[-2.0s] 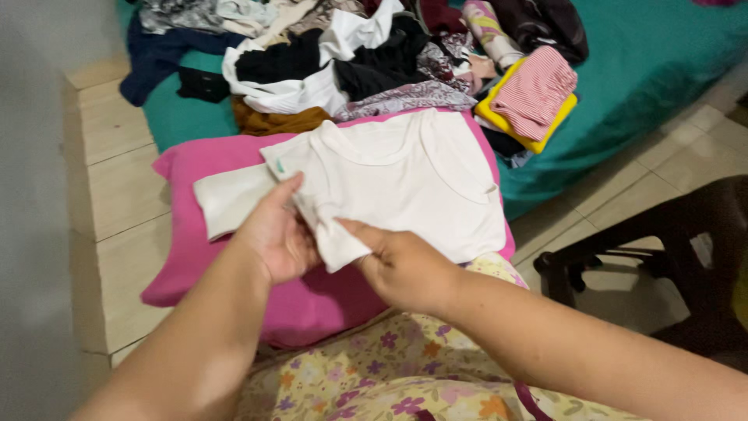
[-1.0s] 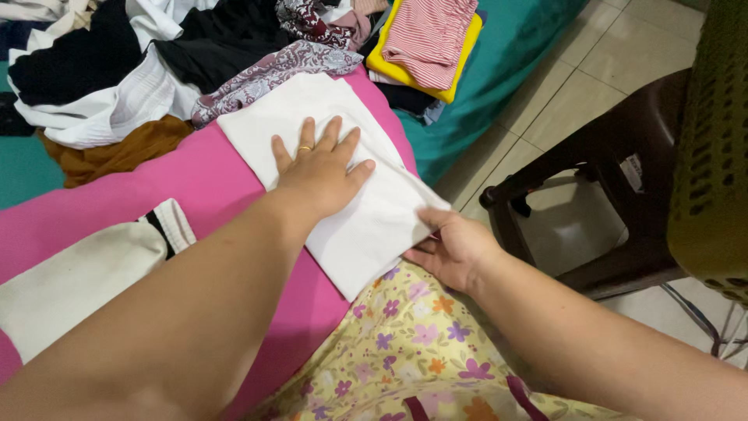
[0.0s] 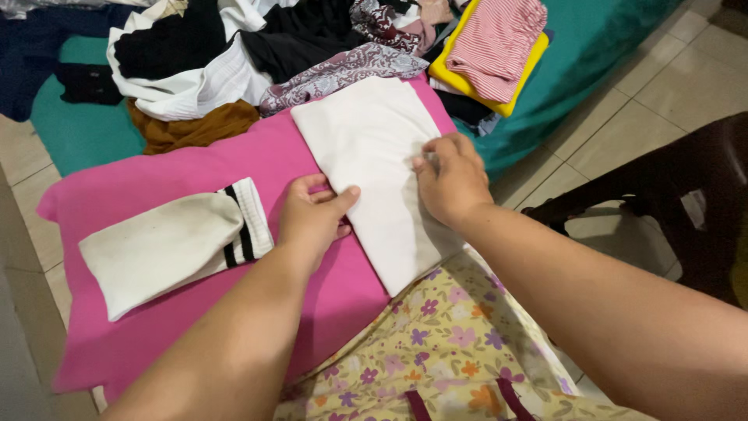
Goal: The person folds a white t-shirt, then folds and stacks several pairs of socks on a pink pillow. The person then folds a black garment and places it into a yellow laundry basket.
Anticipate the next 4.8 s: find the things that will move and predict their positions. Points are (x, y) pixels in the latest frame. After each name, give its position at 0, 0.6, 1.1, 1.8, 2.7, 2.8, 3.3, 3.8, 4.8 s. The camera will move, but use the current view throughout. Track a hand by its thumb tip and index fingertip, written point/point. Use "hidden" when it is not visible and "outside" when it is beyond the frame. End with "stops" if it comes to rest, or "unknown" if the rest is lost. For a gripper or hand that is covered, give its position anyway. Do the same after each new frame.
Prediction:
white t-shirt: (376, 178) (398, 144) (474, 342) (505, 351) (490, 331) (503, 347) (487, 344) (495, 374) (384, 265)
left hand: (356, 191)/(333, 181) (336, 117)/(347, 108) (424, 333)/(425, 313) (430, 293)/(427, 275) (399, 278)/(376, 254) (418, 268)/(378, 230) (453, 287)/(425, 235) (430, 300)/(425, 290) (353, 231)/(372, 219)
right hand: (421, 167)/(431, 157) (464, 69)/(443, 75) (525, 288)/(514, 291) (543, 276)/(535, 281) (533, 241)/(537, 228) (537, 228)/(557, 189) (478, 246)/(467, 212) (488, 266)/(484, 265) (462, 189)/(414, 166)

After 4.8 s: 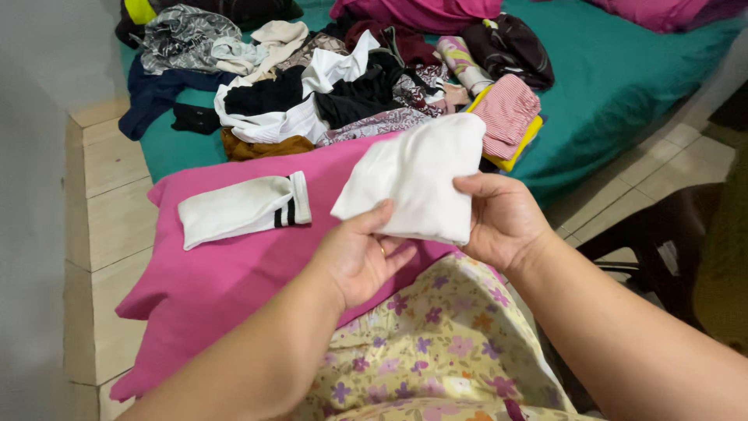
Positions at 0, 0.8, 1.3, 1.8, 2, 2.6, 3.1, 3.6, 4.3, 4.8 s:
white t-shirt: (416, 181) (508, 90) (508, 120) (514, 116) stops
pink pillow: (298, 251) (298, 251) (298, 251) (318, 236) (335, 227) (344, 246) (342, 239) stops
white sock with black stripes: (243, 208) (243, 208) (243, 208) (243, 208) (243, 208) (243, 208) (251, 204) (276, 202) (279, 215) (276, 174)
left hand: (387, 209)/(398, 209) (423, 205)/(406, 176) (425, 238)/(420, 201) (425, 226)/(415, 190) (419, 197)/(403, 167) (301, 211)/(268, 158) (299, 255)/(290, 216) (291, 218)/(280, 188) (334, 240)/(313, 187) (270, 162)/(287, 160)
right hand: (460, 180)/(432, 169) (527, 68)/(509, 68) (518, 144)/(517, 151) (445, 217)/(440, 216) (452, 179)/(450, 180) (437, 191)/(453, 169) (298, 200)/(307, 209) (327, 176)/(337, 148) (339, 204)/(358, 180) (348, 193)/(355, 179)

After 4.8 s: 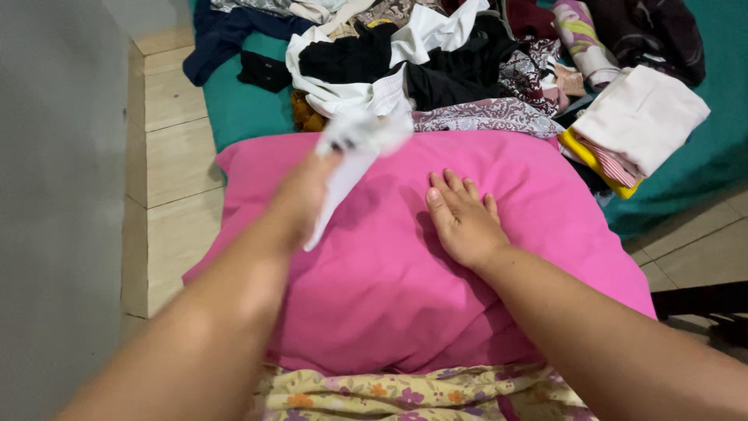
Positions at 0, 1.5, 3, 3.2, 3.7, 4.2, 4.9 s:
white sock with black stripes: (351, 164) (330, 204) (317, 200) stops
white sock with black stripes: hidden hidden (546, 77) (550, 78) (574, 57) (535, 99) (465, 173)
pink and gray sock: hidden hidden hidden hidden hidden (573, 12) (649, 287)
left hand: (346, 147)/(362, 144) (325, 233)/(299, 183) (470, 231)/(452, 177) (465, 238)/(449, 182) (457, 237)/(442, 190) (461, 229)/(443, 187) (451, 290)/(431, 251)
right hand: (430, 196)/(434, 174) (373, 154)/(392, 133) (545, 88)/(546, 88) (543, 89)/(544, 89) (574, 64)/(571, 69) (588, 27)/(575, 42) (487, 171)/(497, 173)

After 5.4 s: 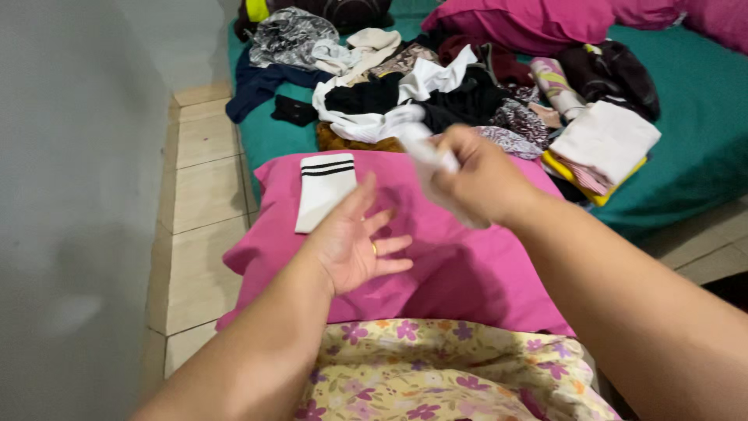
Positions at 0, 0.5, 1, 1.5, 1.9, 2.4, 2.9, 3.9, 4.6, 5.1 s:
white sock with black stripes: (432, 164) (397, 190) (432, 199) (417, 234) (427, 244) (430, 240) (428, 247) (443, 240) (464, 212) (412, 242)
left hand: (366, 181)/(377, 199) (346, 168)/(422, 164) (332, 194)/(340, 187) (346, 241)/(339, 240) (338, 294)/(335, 278) (339, 281)/(344, 284) (343, 305)/(343, 290) (448, 247)/(414, 214) (406, 223)/(401, 203) (404, 201)/(407, 216)
right hand: (437, 180)/(437, 163) (401, 201)/(406, 175) (526, 161)/(519, 147) (422, 210)/(424, 184) (455, 227)/(466, 201) (497, 211)/(509, 191) (453, 233)/(459, 207) (493, 241)/(518, 223) (560, 175)/(566, 174) (435, 214)/(441, 202)

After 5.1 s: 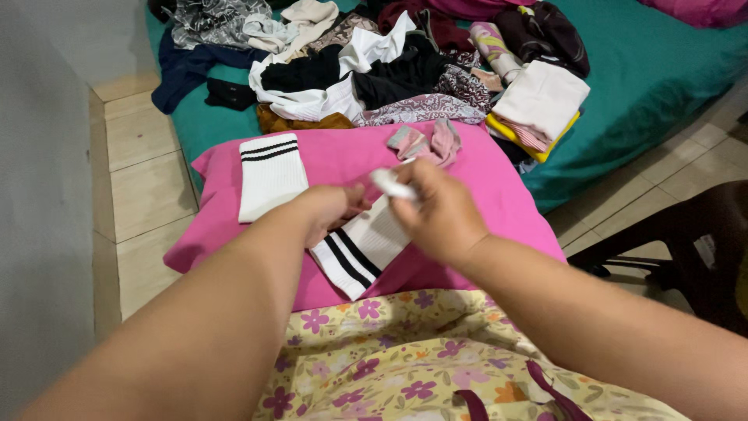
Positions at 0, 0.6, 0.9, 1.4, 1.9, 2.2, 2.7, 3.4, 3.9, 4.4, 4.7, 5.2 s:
white sock with black stripes: (376, 232) (362, 241) (367, 243) (377, 244) (318, 188) (301, 197) (271, 164) (288, 172) (309, 172) (356, 199) (356, 168) (327, 162)
left hand: (366, 190)/(371, 205) (359, 214)/(366, 220) (359, 236)/(354, 234) (357, 260)/(357, 237) (319, 161)/(349, 162) (276, 159)/(310, 158) (252, 141)/(277, 151) (267, 160)/(261, 153) (279, 152)/(310, 154) (328, 165)/(369, 170) (321, 153)/(362, 157) (242, 78)/(306, 76)
right hand: (396, 200)/(401, 187) (370, 219)/(368, 210) (393, 220)/(397, 185) (406, 218)/(419, 204) (358, 212)/(352, 201) (337, 195)/(330, 179) (301, 188)/(302, 171) (306, 161)/(295, 159) (304, 176)/(302, 170) (338, 187)/(353, 124) (368, 147)/(368, 83) (375, 167)/(346, 210)

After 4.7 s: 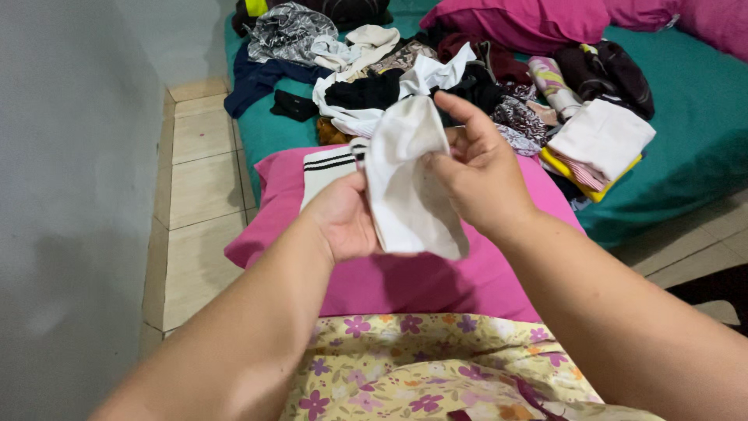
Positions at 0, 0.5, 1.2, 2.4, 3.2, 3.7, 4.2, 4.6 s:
white sock with black stripes: (411, 181) (384, 174) (406, 200) (389, 195) (404, 200) (446, 222) (429, 221) (384, 218)
left hand: (380, 165)/(416, 172) (321, 94)/(376, 96) (404, 182)/(418, 170) (382, 159)/(399, 160) (398, 172)/(403, 161) (314, 170)/(316, 159) (294, 216)/(288, 218) (345, 198)/(359, 189)
right hand: (427, 163)/(433, 107) (431, 183)/(396, 220) (445, 197)/(420, 177) (444, 213)/(426, 192) (462, 151)/(427, 193) (455, 185)/(440, 182) (437, 182)/(424, 173) (392, 173)/(370, 180)

